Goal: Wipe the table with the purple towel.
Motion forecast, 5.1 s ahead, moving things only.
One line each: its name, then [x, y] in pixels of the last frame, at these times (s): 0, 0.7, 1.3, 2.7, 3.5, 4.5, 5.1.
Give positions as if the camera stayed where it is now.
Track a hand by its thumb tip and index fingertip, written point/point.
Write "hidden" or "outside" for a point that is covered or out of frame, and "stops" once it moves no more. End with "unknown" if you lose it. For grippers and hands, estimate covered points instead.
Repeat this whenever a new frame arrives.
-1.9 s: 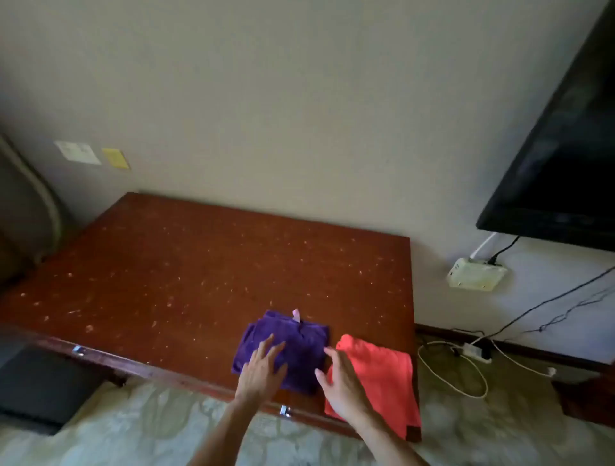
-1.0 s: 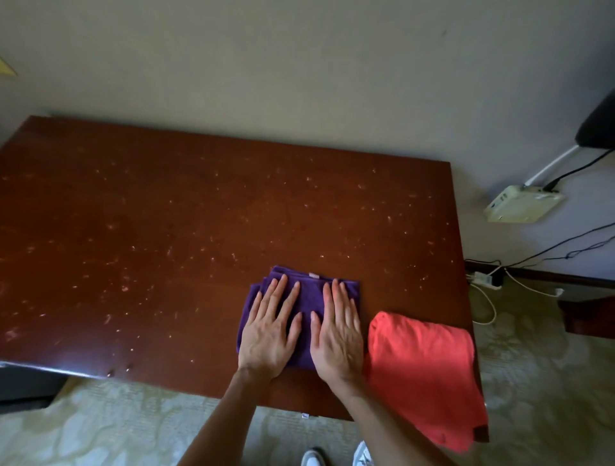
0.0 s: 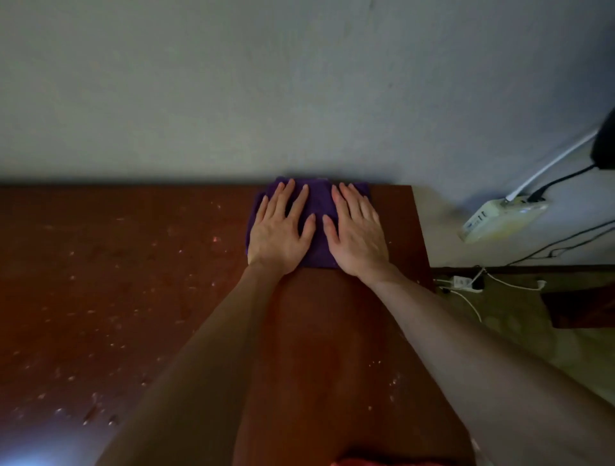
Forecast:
purple towel: [313, 223] [372, 372] [373, 216] [291, 255] [215, 357] [163, 363] [164, 233]
left hand: [311, 217]/[302, 189] [371, 377]/[355, 329] [374, 214]/[362, 185] [281, 258]/[275, 225] [206, 369]/[201, 321] [153, 373]/[151, 323] [159, 236]/[159, 201]
right hand: [328, 216]/[338, 190] [390, 375]/[406, 329] [387, 213]/[400, 184] [298, 255]/[313, 222] [229, 364]/[254, 316] [174, 368]/[202, 320] [175, 236]/[197, 202]

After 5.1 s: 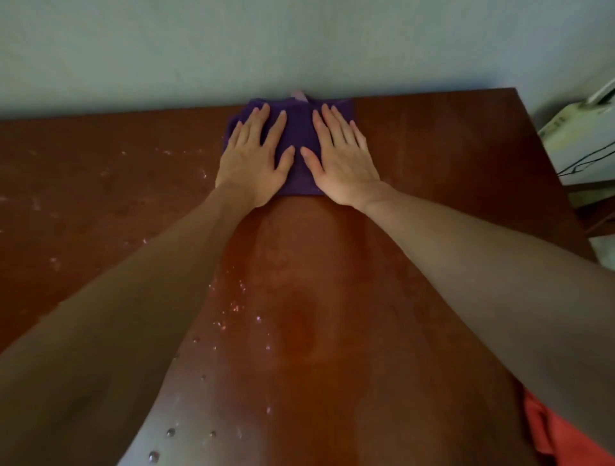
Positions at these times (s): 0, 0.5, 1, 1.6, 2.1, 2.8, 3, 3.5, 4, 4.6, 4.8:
purple towel: [293, 147] [298, 333] outside [208, 219] [192, 158] outside outside [82, 260] [90, 154] [31, 369] outside
left hand: [289, 151]/[279, 114] [293, 353]/[273, 302] outside/[265, 427] [193, 226]/[187, 188] [183, 165]/[173, 128] outside/[122, 459] outside/[112, 462] [59, 271]/[52, 221] [77, 156]/[65, 115] [10, 391]/[7, 330] outside
right hand: [306, 149]/[320, 112] [311, 344]/[324, 290] outside/[323, 403] [215, 220]/[234, 179] [201, 162]/[221, 126] outside/[194, 434] outside/[187, 435] [85, 265]/[114, 214] [84, 152]/[117, 117] [38, 385]/[75, 318] outside/[23, 447]

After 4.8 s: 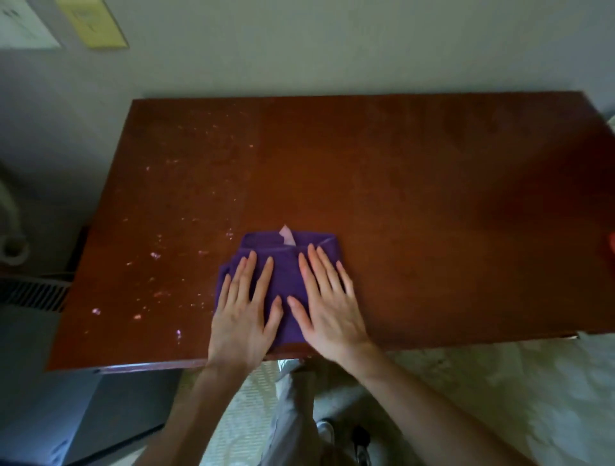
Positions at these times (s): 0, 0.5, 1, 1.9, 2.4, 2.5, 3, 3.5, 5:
purple towel: [283, 287] [262, 259] [235, 135] [202, 223] [164, 319] [165, 318] [160, 209] [165, 123] [145, 277]
left hand: [278, 299]/[266, 261] [257, 268]/[245, 233] [230, 138]/[221, 116] [193, 231]/[188, 201] [151, 335]/[143, 292] [152, 332]/[142, 289] [149, 213]/[143, 183] [160, 125]/[153, 101] [138, 285]/[134, 249]
right hand: [292, 295]/[305, 256] [271, 264]/[282, 228] [238, 134]/[250, 114] [208, 231]/[228, 201] [170, 329]/[196, 285] [170, 325]/[194, 282] [163, 211]/[183, 183] [161, 118]/[181, 101] [154, 280]/[169, 243]

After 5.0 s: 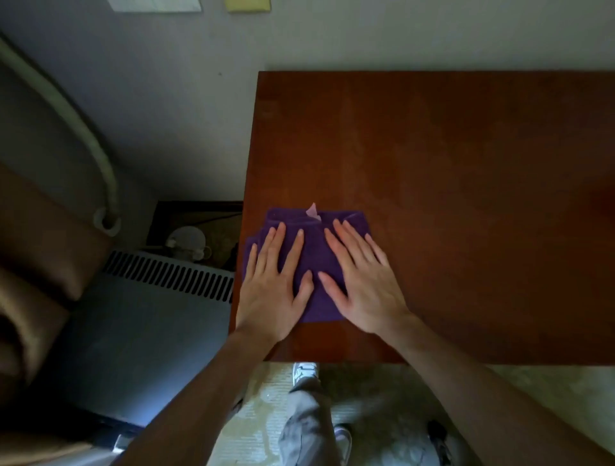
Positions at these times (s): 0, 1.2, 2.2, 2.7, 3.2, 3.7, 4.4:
purple towel: [311, 264] [360, 128] [417, 278] [442, 128] [451, 105] [505, 229] [544, 268]
left hand: [309, 272]/[297, 233] [353, 131]/[349, 104] [411, 282]/[401, 243] [435, 129]/[434, 102] [445, 109]/[444, 82] [505, 239]/[489, 203] [542, 274]/[528, 235]
right hand: [323, 268]/[332, 229] [369, 129]/[381, 106] [434, 286]/[446, 247] [456, 130]/[468, 108] [463, 109]/[474, 88] [520, 241]/[528, 206] [562, 276]/[565, 237]

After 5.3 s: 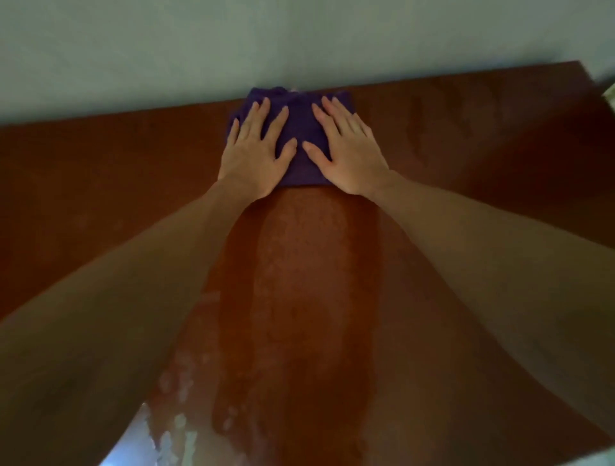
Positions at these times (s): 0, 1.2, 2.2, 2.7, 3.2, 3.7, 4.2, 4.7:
purple towel: [297, 137] [456, 428] [410, 119] [488, 244] [584, 397] [547, 280] [544, 117] [560, 117]
left hand: [292, 142]/[282, 109] [452, 441]/[421, 384] [402, 126]/[390, 93] [490, 258]/[459, 214] [583, 413]/[549, 356] [547, 289]/[519, 244] [548, 120]/[523, 90] [552, 124]/[540, 91]
right hand: [308, 143]/[319, 106] [472, 432]/[465, 362] [423, 123]/[424, 90] [502, 257]/[497, 210] [598, 404]/[592, 344] [555, 287]/[550, 242] [556, 121]/[551, 91] [572, 124]/[568, 93]

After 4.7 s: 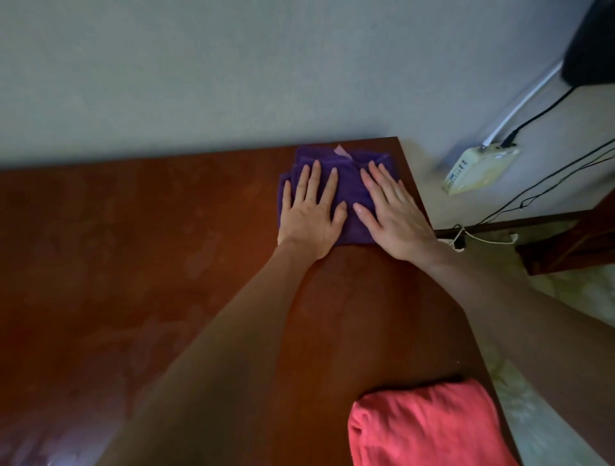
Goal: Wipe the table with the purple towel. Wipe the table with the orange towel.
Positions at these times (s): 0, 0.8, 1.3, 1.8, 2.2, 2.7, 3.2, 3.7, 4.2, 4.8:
purple towel: [346, 196] [389, 309] [328, 222] [288, 183] [255, 286] outside outside outside stops
orange towel: [430, 429] [430, 429] [430, 429] [430, 429] [430, 429] [430, 429] [430, 429] [420, 446] [409, 335] [359, 174]
left hand: [341, 202]/[332, 168] [390, 324]/[372, 273] [320, 227]/[314, 192] [280, 186]/[276, 154] [246, 303]/[242, 257] outside/[231, 457] outside outside/[405, 437] [426, 348]/[403, 302] [359, 162]/[349, 136]
right hand: [357, 205]/[366, 170] [405, 319]/[409, 270] [340, 230]/[349, 193] [299, 185]/[312, 154] [269, 298]/[288, 253] outside/[288, 444] outside outside/[469, 412] [448, 329]/[455, 283] [376, 155]/[384, 128]

